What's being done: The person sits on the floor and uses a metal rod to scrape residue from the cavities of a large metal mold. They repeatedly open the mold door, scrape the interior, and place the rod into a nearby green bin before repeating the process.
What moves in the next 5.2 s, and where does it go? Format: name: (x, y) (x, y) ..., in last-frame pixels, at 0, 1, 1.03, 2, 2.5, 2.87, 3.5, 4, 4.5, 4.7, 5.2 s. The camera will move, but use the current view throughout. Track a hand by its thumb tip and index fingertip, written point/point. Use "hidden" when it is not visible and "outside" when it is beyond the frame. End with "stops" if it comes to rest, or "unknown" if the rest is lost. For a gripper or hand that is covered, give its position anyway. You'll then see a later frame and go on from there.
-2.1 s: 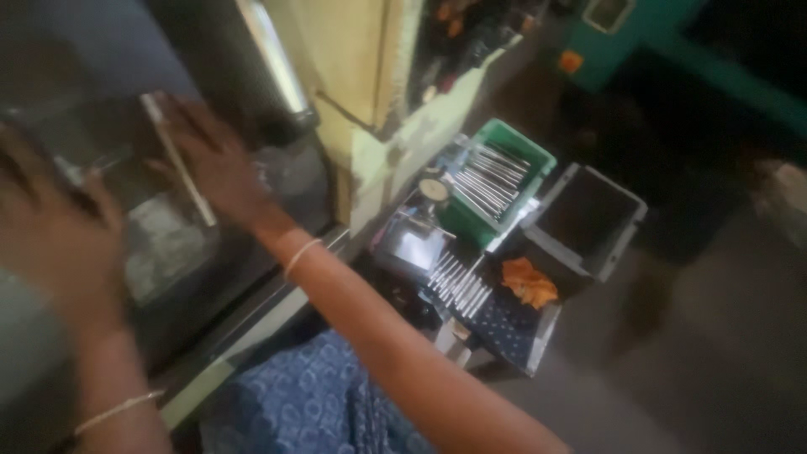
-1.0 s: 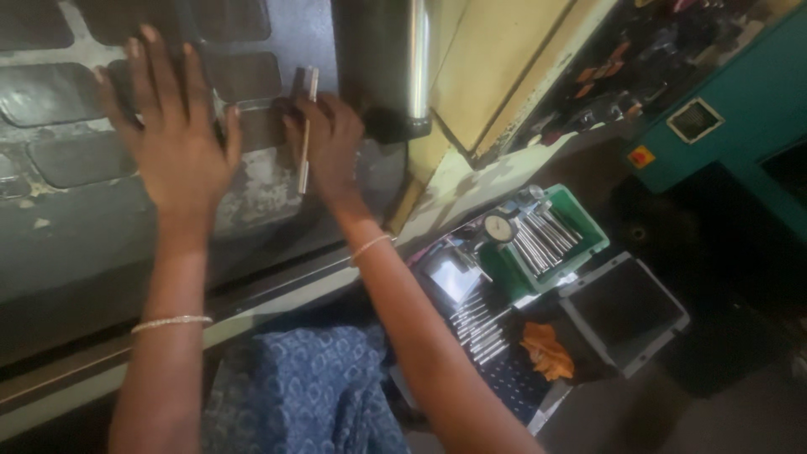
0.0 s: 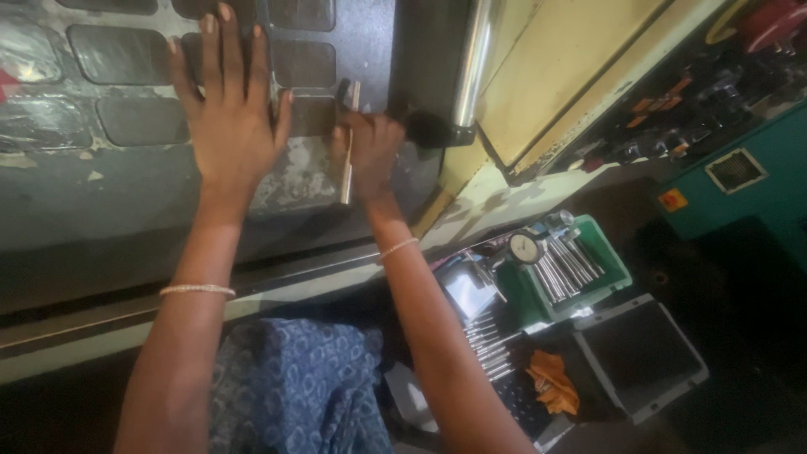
steel rod: (351, 143) (344, 143) (343, 143) (347, 125) (349, 124) (353, 129) (349, 138) stops
left hand: (289, 94)/(257, 29) (283, 90)/(245, 34) (283, 89)/(245, 31) (281, 82)/(246, 21) (283, 79)/(249, 17) (284, 79)/(242, 15) (281, 80)/(240, 18) (281, 80)/(238, 23) (282, 78)/(241, 18) (281, 77)/(240, 16) (280, 80)/(237, 24)
right hand: (337, 125)/(347, 115) (332, 128)/(338, 117) (332, 127)/(338, 117) (329, 114)/(342, 98) (331, 114)/(344, 101) (339, 112)/(352, 101) (340, 120)/(347, 109) stops

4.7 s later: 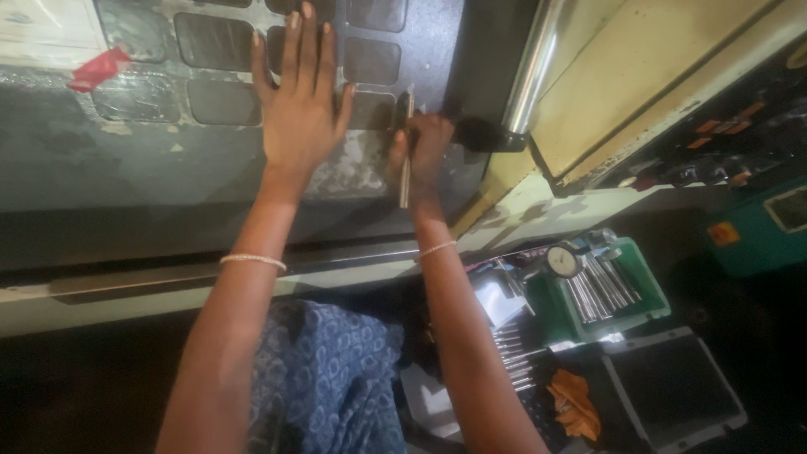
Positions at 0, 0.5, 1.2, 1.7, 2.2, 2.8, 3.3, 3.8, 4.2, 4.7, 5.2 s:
steel rod: (407, 149) (407, 148) (405, 149) (404, 143) (402, 141) (411, 141) (405, 146) (417, 146) (444, 278) (491, 392) (537, 397)
left hand: (351, 83)/(323, 25) (350, 85)/(320, 32) (344, 86)/(318, 33) (351, 87)/(325, 29) (353, 86)/(328, 28) (336, 97)/(317, 44) (321, 93)/(311, 39) (388, 131)/(390, 69) (404, 138)/(401, 69) (413, 174)/(416, 120) (557, 134)/(494, 95)
right hand: (399, 131)/(408, 123) (399, 129)/(408, 121) (399, 131)/(405, 121) (398, 125)/(407, 115) (395, 125)/(405, 113) (404, 121)/(418, 109) (397, 127)/(408, 116) (412, 127)/(426, 117) (444, 256)/(437, 251) (492, 369)/(481, 362) (552, 390)/(534, 363)

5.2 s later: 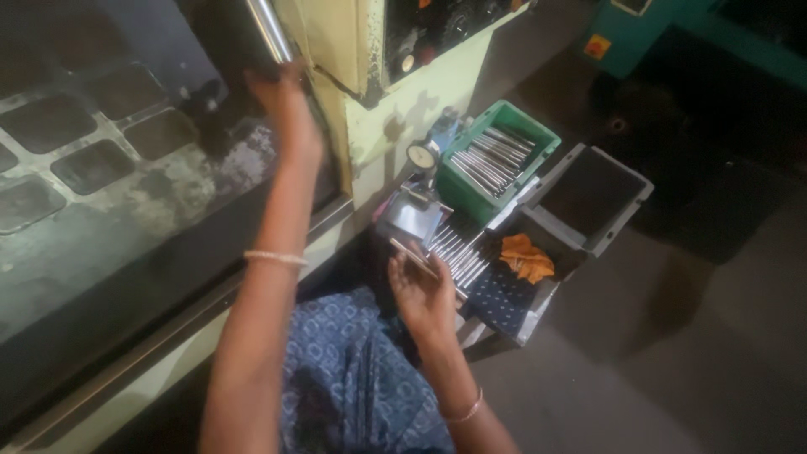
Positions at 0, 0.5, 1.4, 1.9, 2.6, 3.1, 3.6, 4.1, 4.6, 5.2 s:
steel rod: (426, 267) (410, 252) (396, 268) (401, 275) (398, 279) (400, 280) (408, 283) (410, 286) (420, 287) (420, 293)
left hand: (296, 58)/(238, 55) (295, 26)/(238, 23) (290, 28)/(261, 36) (304, 95)/(294, 57) (309, 62)/(297, 53) (319, 77)/(336, 72) (319, 80)/(331, 66) (318, 79)/(328, 69) stops
right hand: (433, 255)/(412, 244) (412, 241)/(393, 227) (397, 255)/(382, 246) (401, 262)/(387, 253) (399, 268)/(384, 259) (402, 269)/(386, 260) (409, 270)/(392, 262) (413, 276)/(395, 265) (422, 276)/(404, 264) (421, 281)/(403, 270)

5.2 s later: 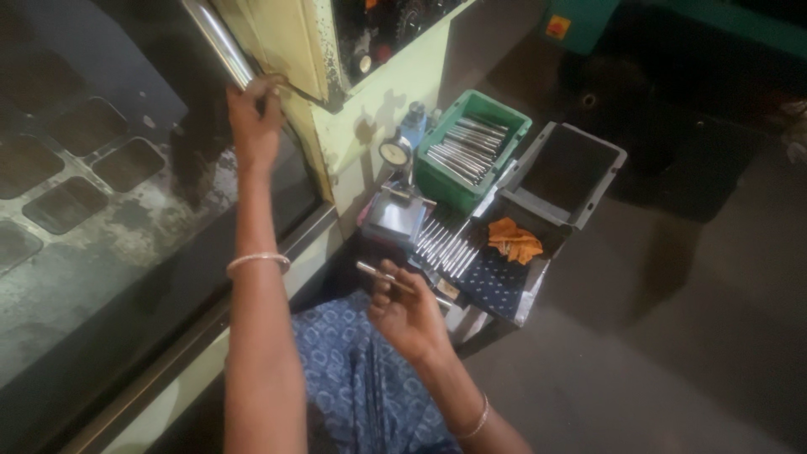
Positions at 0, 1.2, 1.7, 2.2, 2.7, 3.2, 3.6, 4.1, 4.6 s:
steel rod: (405, 285) (389, 279) (349, 280) (242, 297) (79, 301) outside outside outside outside
gray sliding machine door with steel handle: (111, 241) (104, 243) outside outside outside outside outside stops
left hand: (273, 89)/(282, 78) (270, 96)/(281, 89) (163, 161)/(121, 118) outside unknown
right hand: (404, 273)/(385, 264) (395, 269)/(374, 264) (363, 266)/(347, 264) (288, 275)/(259, 282) (153, 260)/(117, 290) outside outside outside outside

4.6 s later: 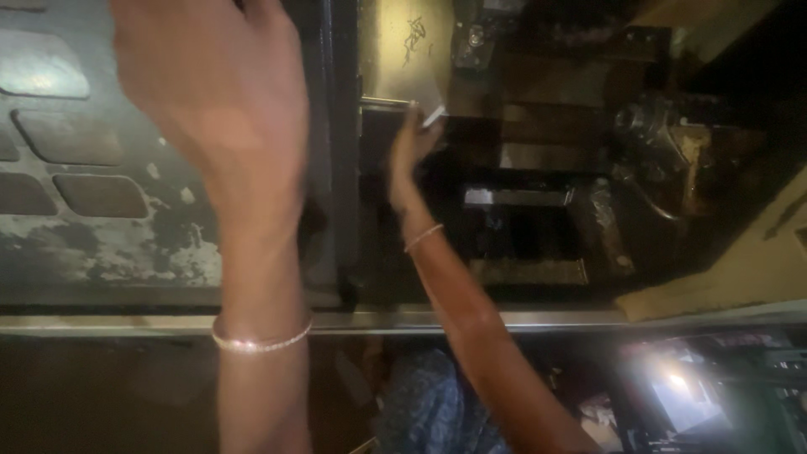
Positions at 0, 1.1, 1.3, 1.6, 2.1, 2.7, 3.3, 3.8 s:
steel rod: (387, 102) (384, 97) (383, 97) (381, 101) (388, 104) (449, 163) hidden hidden
steel rod: (429, 121) (418, 108) (417, 109) (404, 106) (409, 118) (461, 356) (609, 445) outside
gray sliding machine door with steel handle: (95, 208) (95, 208) (95, 208) (95, 208) (95, 208) (153, 230) (245, 254) (443, 268)
left hand: outside/(222, 7) outside outside outside outside (316, 219)/(283, 191) (408, 228)/(354, 184) (741, 227)/(693, 194)
right hand: (415, 87)/(435, 95) (391, 87)/(397, 87) (393, 84)/(404, 82) (391, 77)/(385, 86) (406, 81)/(390, 78) (474, 344)/(469, 349) outside outside

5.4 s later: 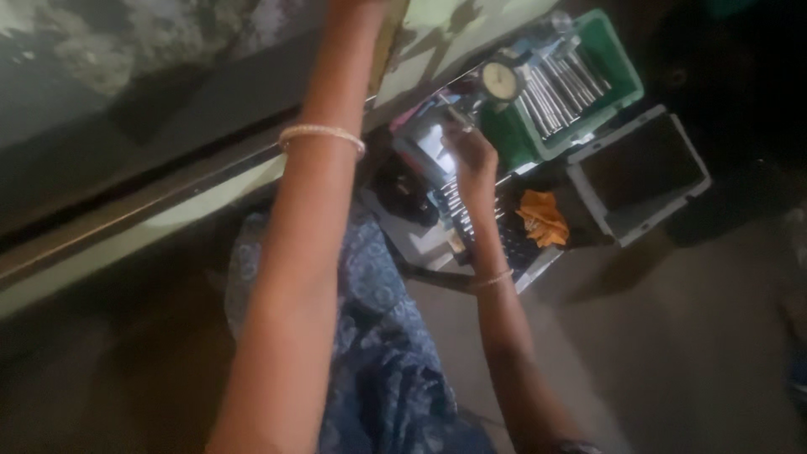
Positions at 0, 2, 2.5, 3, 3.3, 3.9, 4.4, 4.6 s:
steel rod: (464, 125) (463, 124) (470, 121) (481, 130) (426, 192) (419, 247) (400, 287) (401, 294)
small metal measuring gauge: (454, 242) (454, 242) (454, 242) (454, 242) (394, 182) (372, 240) (378, 267) (378, 269)
right hand: (446, 142)/(448, 131) (447, 115)/(448, 105) (458, 126)/(476, 108) (461, 133)/(473, 114) (415, 195)/(415, 177) (400, 254)/(393, 251) (421, 292)/(405, 277) (410, 309)/(407, 291)

